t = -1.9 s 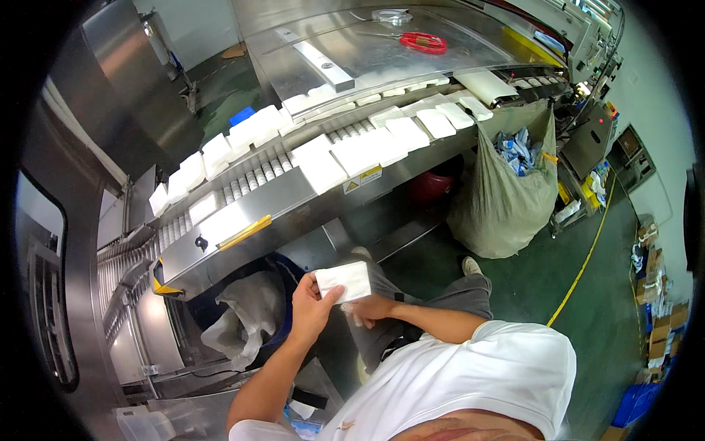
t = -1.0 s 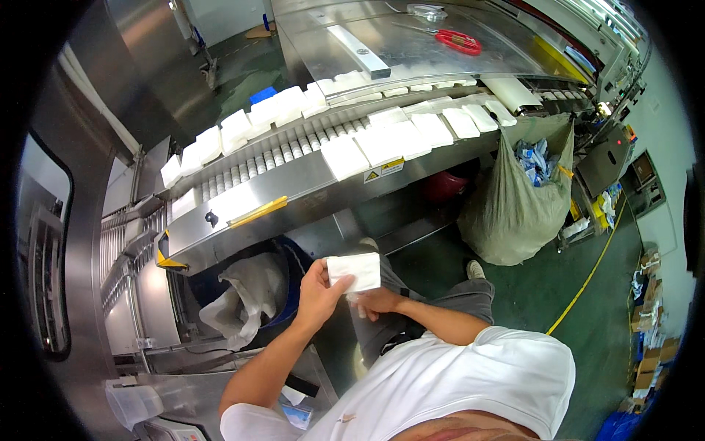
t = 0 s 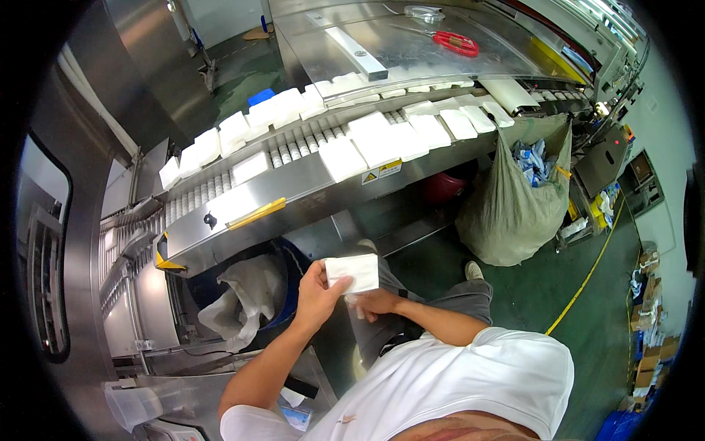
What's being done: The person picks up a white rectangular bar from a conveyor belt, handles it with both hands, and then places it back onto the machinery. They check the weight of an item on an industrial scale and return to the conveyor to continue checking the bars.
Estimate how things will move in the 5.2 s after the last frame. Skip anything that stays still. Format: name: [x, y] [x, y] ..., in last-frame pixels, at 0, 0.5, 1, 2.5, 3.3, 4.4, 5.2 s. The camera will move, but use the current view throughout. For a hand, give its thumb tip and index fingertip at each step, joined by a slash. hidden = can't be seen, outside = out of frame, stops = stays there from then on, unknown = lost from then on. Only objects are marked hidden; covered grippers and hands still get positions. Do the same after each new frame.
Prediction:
white rectangular bar: [352, 273] [352, 273] [354, 275] [309, 177] [307, 174] stops
small crumpled whitish scrap: [355, 304] [355, 305] [354, 305] [311, 253] [320, 258] [355, 324] [370, 345]
left hand: [348, 279]/[340, 265] [348, 278]/[340, 265] [349, 280]/[342, 267] [316, 255]/[313, 248] [325, 260]/[322, 252] [354, 313]/[360, 319] [370, 351]/[375, 344]
right hand: [349, 298]/[354, 308] [348, 298]/[355, 308] [350, 298]/[355, 306] [315, 186]/[308, 187] [316, 182]/[309, 188] [339, 261]/[344, 259] [352, 251]/[358, 252]

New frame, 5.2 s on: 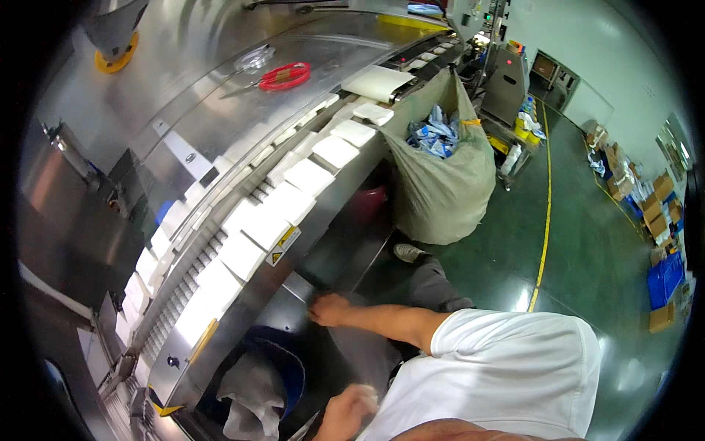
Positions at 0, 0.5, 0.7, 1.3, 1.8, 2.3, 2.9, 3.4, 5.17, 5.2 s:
left hand: [372, 402]/[373, 393] [372, 422]/[366, 408] [371, 421]/[366, 408] [359, 416]/[354, 408] [361, 424]/[362, 415] [366, 423]/[369, 413] [364, 421]/[369, 410] [362, 426]/[367, 412] [359, 426]/[364, 419] [359, 426]/[364, 419]

